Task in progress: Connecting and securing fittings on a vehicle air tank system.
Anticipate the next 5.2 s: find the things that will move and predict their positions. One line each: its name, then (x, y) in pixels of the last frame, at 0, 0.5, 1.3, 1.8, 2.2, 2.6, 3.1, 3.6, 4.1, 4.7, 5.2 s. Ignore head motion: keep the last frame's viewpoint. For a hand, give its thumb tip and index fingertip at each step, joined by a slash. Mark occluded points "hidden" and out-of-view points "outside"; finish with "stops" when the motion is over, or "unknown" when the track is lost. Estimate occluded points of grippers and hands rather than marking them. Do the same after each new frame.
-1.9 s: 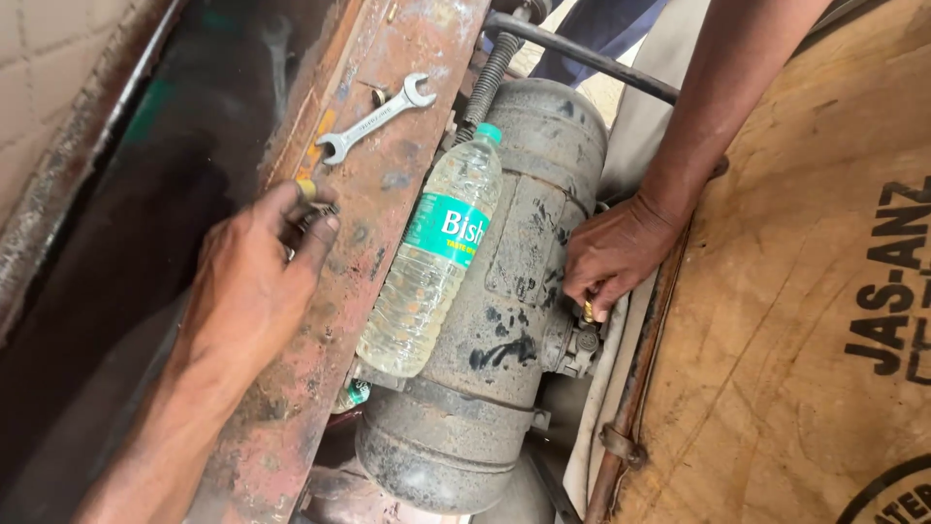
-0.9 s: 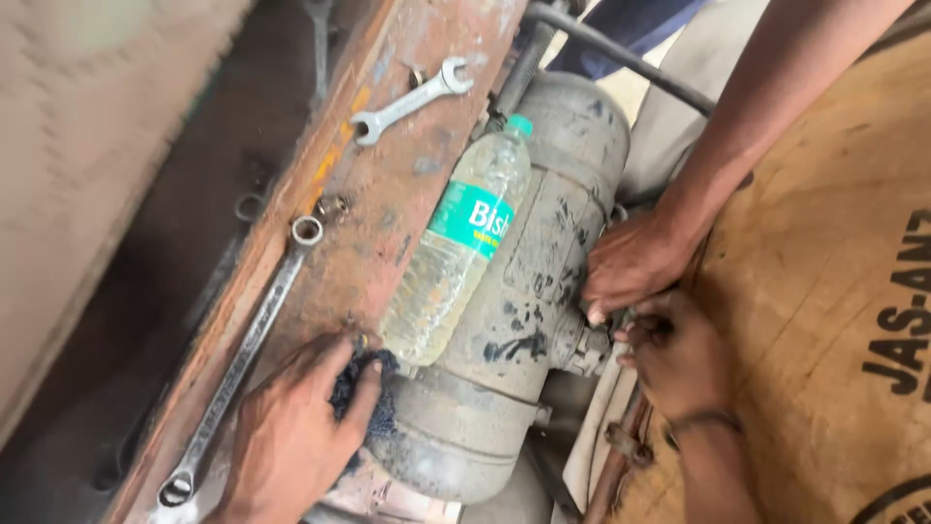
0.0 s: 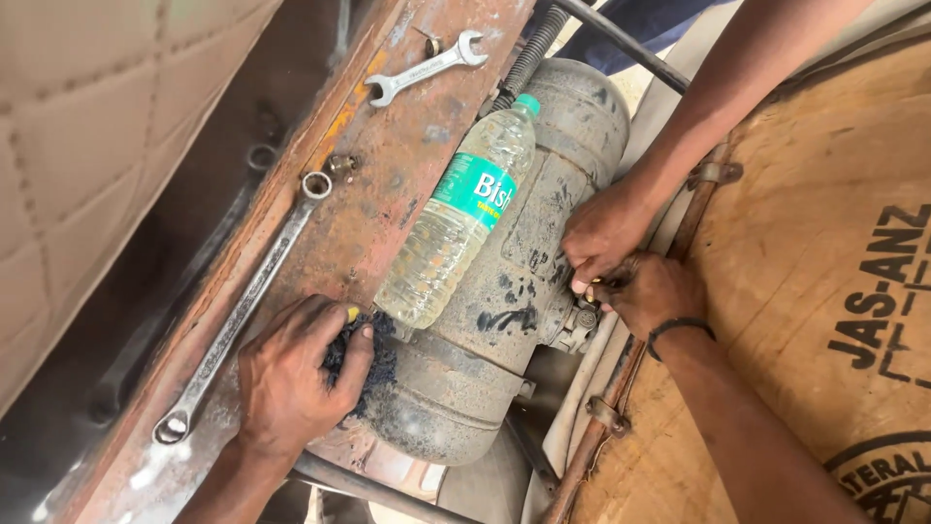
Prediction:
dark blue rag: (367, 357) (371, 350) (371, 351) (370, 353) (374, 353) (373, 353) (493, 335) (542, 354) (539, 354) (461, 359) (374, 365)
shiny brass fitting: (596, 285) (590, 296) (589, 297) (593, 282) (590, 292) (587, 302) (595, 295) hidden hidden (584, 281) (586, 284)
left hand: (361, 326)/(349, 313) (361, 323)/(349, 315) (359, 322)/(349, 310) (359, 318)/(352, 308) (363, 320)/(352, 308) (366, 320)/(355, 306) (521, 346)/(510, 294) (612, 311)/(568, 249) (610, 312)/(568, 245) (492, 303)/(484, 258) unknown
right hand: (594, 292)/(608, 290) (607, 299)/(590, 283) (577, 291)/(624, 302) (590, 298)/(589, 295) (597, 302)/(586, 292) (585, 293)/(617, 316) (594, 285)/(612, 308) (604, 294)/(618, 311) (619, 294)/(622, 293) (608, 293)/(585, 286) (585, 292)/(607, 301)

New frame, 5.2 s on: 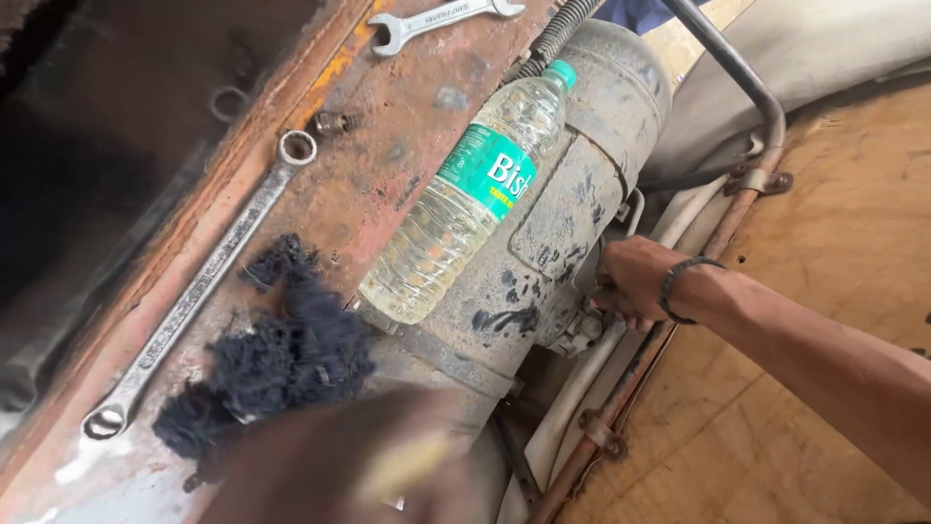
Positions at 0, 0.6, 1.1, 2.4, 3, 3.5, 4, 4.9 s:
right hand: (586, 297)/(608, 308) (607, 289)/(634, 310) (632, 314)/(631, 304) (609, 295)/(622, 303) (589, 287)/(632, 308) (624, 303)/(639, 305) (622, 289)/(602, 281) (581, 288)/(581, 287)

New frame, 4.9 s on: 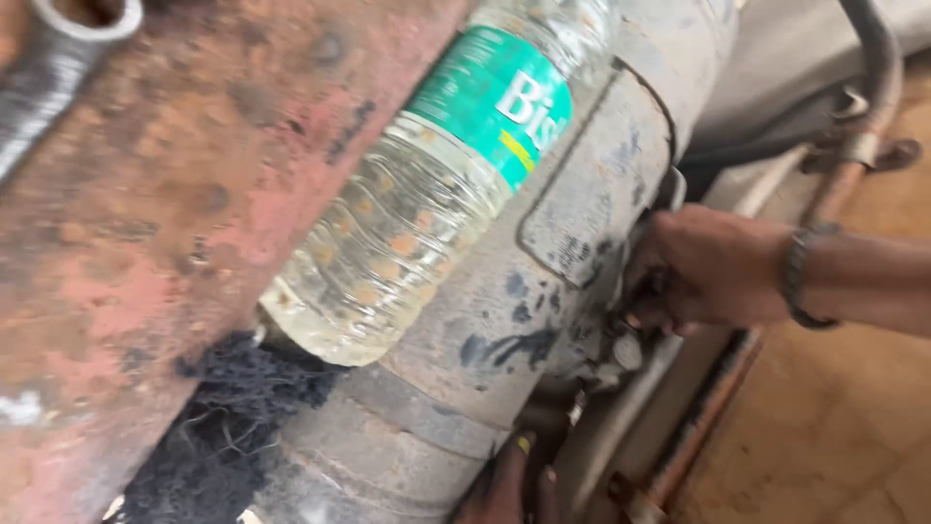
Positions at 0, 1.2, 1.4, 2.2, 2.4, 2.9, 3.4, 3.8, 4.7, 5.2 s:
shiny brass fitting: (631, 319) (648, 306) (642, 305) (647, 294) (649, 291) (637, 298) (626, 313) (636, 303) stops
left hand: (540, 472)/(521, 432) (659, 342)/(599, 264) (661, 335)/(606, 262) (647, 318)/(598, 232) (639, 335)/(591, 241) (633, 361)/(576, 276) (638, 362)/(576, 273) (654, 339)/(578, 260) (645, 329)/(586, 261) (648, 333)/(584, 270)
right hand: (634, 316)/(629, 313) (633, 292)/(636, 302) (630, 285)/(632, 298) (665, 302)/(640, 292) (678, 309)/(663, 291) (658, 314)/(643, 298) (631, 318)/(647, 306) (612, 292)/(674, 320) (623, 290)/(652, 281) (677, 310)/(653, 293)

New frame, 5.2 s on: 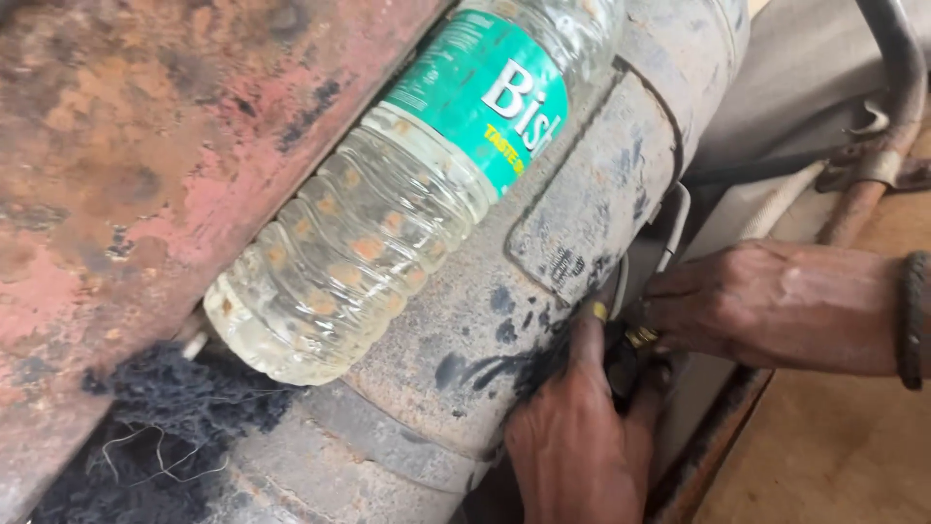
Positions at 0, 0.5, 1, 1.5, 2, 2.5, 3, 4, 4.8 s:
shiny brass fitting: (642, 336) (637, 327) (637, 322) (648, 316) (660, 310) (657, 310) (655, 315) (652, 326) (653, 325)
left hand: (655, 372)/(586, 298) (636, 382)/(596, 279) (645, 389)/(605, 268) (660, 363)/(608, 276) (652, 364)/(604, 282) (653, 362)/(608, 280) (678, 361)/(626, 272) (662, 359)/(614, 298) (666, 366)/(618, 283)
right hand: (686, 347)/(660, 326) (646, 356)/(647, 332) (648, 345)/(656, 323) (662, 339)/(694, 333) (688, 325)/(672, 309) (673, 324)/(669, 316) (666, 327)/(678, 319) (667, 342)/(667, 329) (650, 338)/(688, 334)

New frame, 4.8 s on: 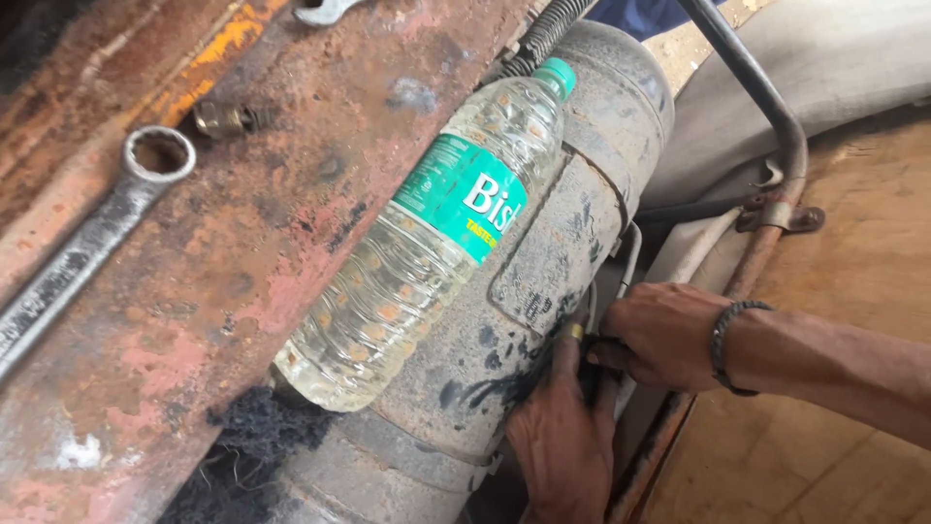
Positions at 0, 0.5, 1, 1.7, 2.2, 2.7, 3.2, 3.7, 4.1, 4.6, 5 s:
left hand: (611, 377)/(570, 314) (612, 376)/(564, 321) (595, 372)/(567, 324) (586, 383)/(565, 309) (607, 367)/(567, 316) (612, 380)/(567, 298) (618, 379)/(557, 296) (614, 387)/(567, 324) (582, 407)/(555, 349) (368, 434)/(370, 403) (358, 420)/(357, 399)
right hand: (599, 355)/(632, 350) (628, 364)/(642, 347) (641, 350)/(620, 333) (617, 350)/(642, 348) (603, 357)/(604, 332) (598, 359)/(633, 363) (588, 339)/(632, 354) (605, 355)/(618, 353) (629, 353)/(613, 339) (616, 358)/(599, 342) (607, 348)/(591, 336)

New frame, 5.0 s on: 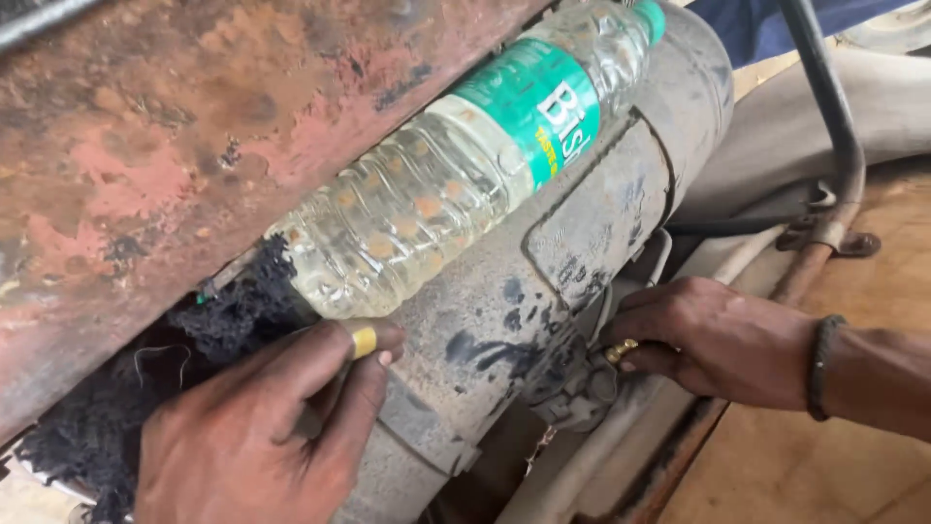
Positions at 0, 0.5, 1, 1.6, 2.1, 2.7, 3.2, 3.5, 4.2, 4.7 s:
shiny brass fitting: (621, 349) (601, 352) (604, 344) (630, 347) (636, 342) (630, 345) (635, 339) (639, 335) hidden hidden
left hand: (375, 361)/(378, 336) (382, 367)/(386, 338) (545, 470)/(536, 394) (635, 380)/(608, 355) (626, 382)/(591, 305) (625, 393)/(585, 293) (636, 387)/(583, 292) (659, 369)/(594, 268) (634, 350)/(606, 260) (627, 368)/(649, 270)
right hand: (641, 361)/(621, 346) (588, 350)/(621, 362) (584, 327)/(619, 348) (636, 330)/(639, 353) (658, 361)/(650, 339) (641, 364)/(639, 341) (628, 344)/(671, 356) (629, 325)/(655, 351) (642, 330)/(658, 343) (671, 312)/(662, 325)

